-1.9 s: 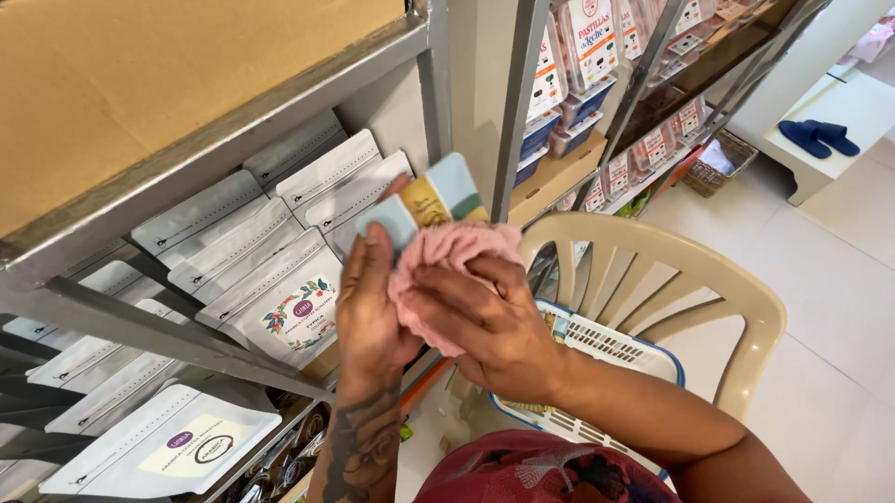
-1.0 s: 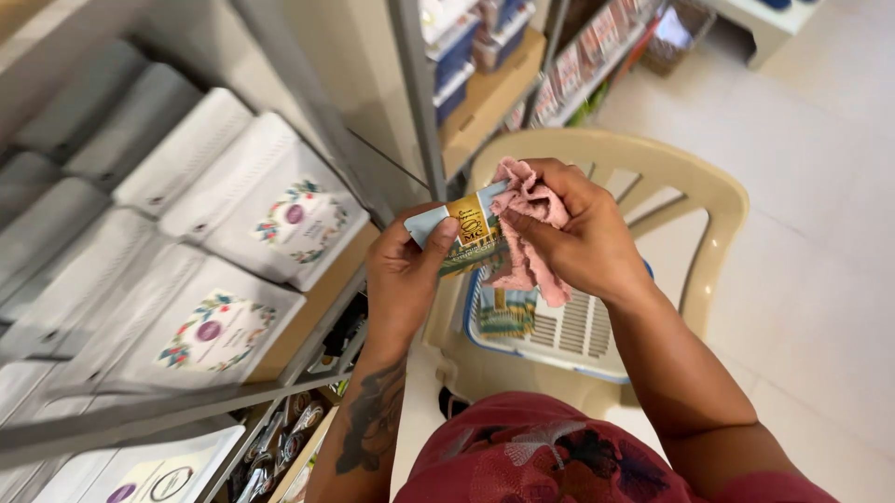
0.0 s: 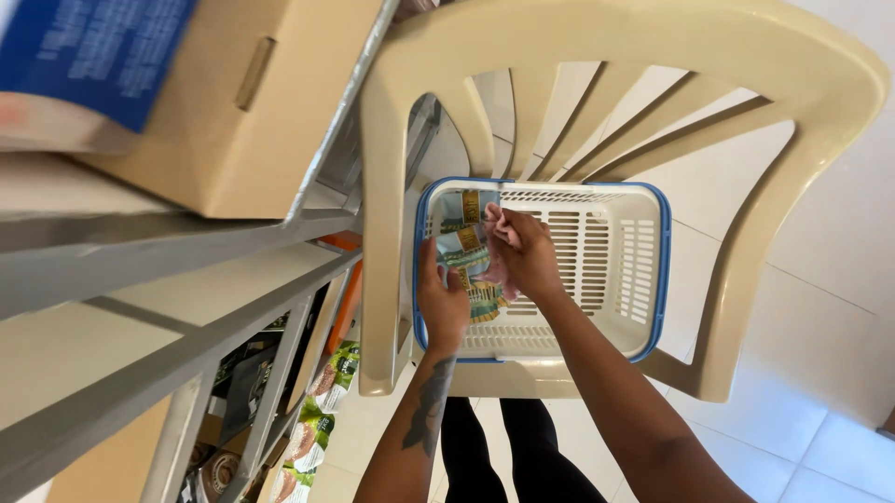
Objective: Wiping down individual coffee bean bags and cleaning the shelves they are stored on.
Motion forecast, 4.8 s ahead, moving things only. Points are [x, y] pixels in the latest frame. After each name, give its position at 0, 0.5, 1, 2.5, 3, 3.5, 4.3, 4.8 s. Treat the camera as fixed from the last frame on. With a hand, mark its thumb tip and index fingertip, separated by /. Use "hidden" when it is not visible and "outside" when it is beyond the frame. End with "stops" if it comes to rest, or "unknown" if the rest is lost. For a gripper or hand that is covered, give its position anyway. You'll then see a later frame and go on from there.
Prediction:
pink cloth: [499, 240] [447, 196] hidden hidden hidden hidden hidden hidden
light blue drip coffee packet: [466, 253] hidden hidden hidden hidden [449, 320] stops
left hand: [454, 268]/[431, 235] [437, 216]/[435, 166] unknown
right hand: [493, 236]/[499, 214] [469, 235]/[448, 183] unknown

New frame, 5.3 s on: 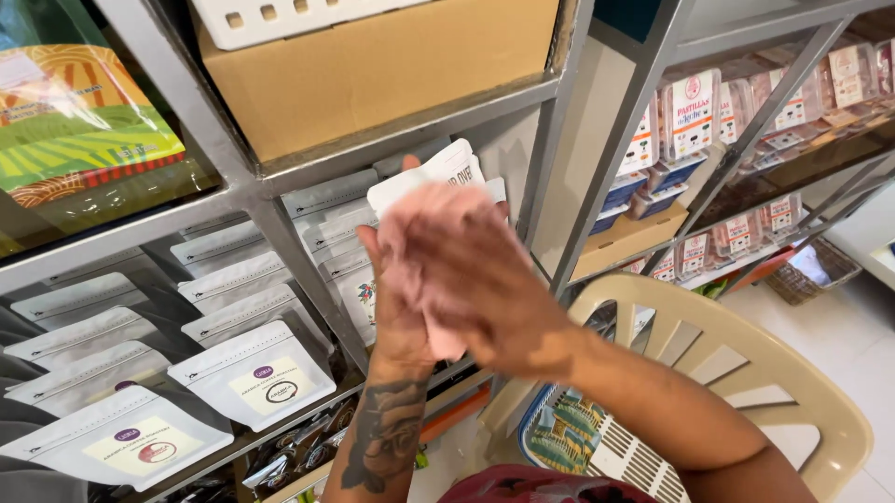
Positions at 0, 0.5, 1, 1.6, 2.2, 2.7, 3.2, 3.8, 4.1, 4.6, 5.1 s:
pink cloth: [434, 245] [444, 235] [559, 320] [690, 387] outside outside [638, 477] [628, 245] hidden outside outside
dark green drip coffee packet: [431, 203] [434, 201] [514, 257] [608, 334] [625, 455] [604, 478] [625, 436] stops
left hand: [359, 234]/[438, 182] [375, 233]/[429, 251] [521, 253]/[468, 184] [589, 334]/[583, 312] [603, 447]/[605, 437] [581, 473]/[586, 459] [630, 434]/[617, 431] [596, 282]/[613, 226] outside unknown
right hand: [453, 304]/[421, 253] [455, 294]/[431, 248] [534, 300]/[538, 251] [668, 346]/[665, 320] [660, 471]/[660, 460] [633, 496]/[635, 486] [662, 461]/[663, 461] [623, 260]/[649, 215] unknown

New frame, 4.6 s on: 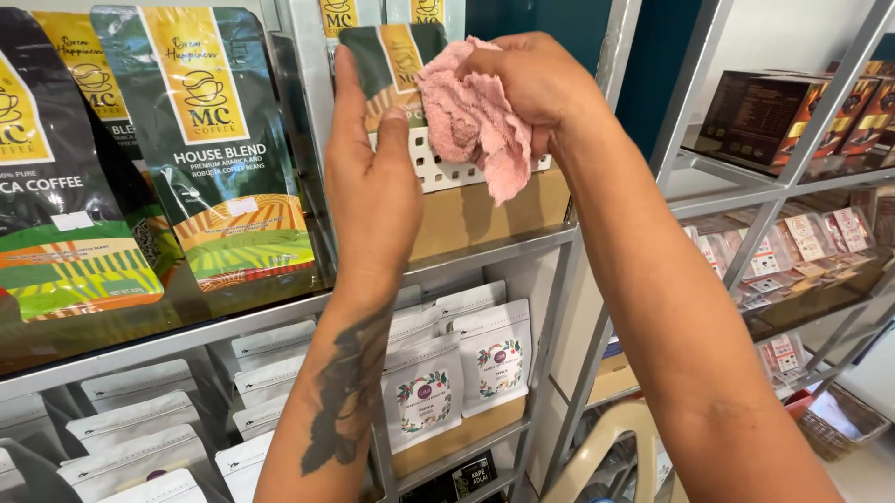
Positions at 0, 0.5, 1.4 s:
pink cloth: [473, 115] [473, 99] [607, 132]
dark green drip coffee packet: [394, 81] [397, 64] [480, 121]
left hand: [394, 124]/[346, 53] [389, 123]/[350, 70] [467, 150]/[470, 120]
right hand: [471, 68]/[461, 77] [467, 54]/[456, 59] [634, 78]/[634, 73]

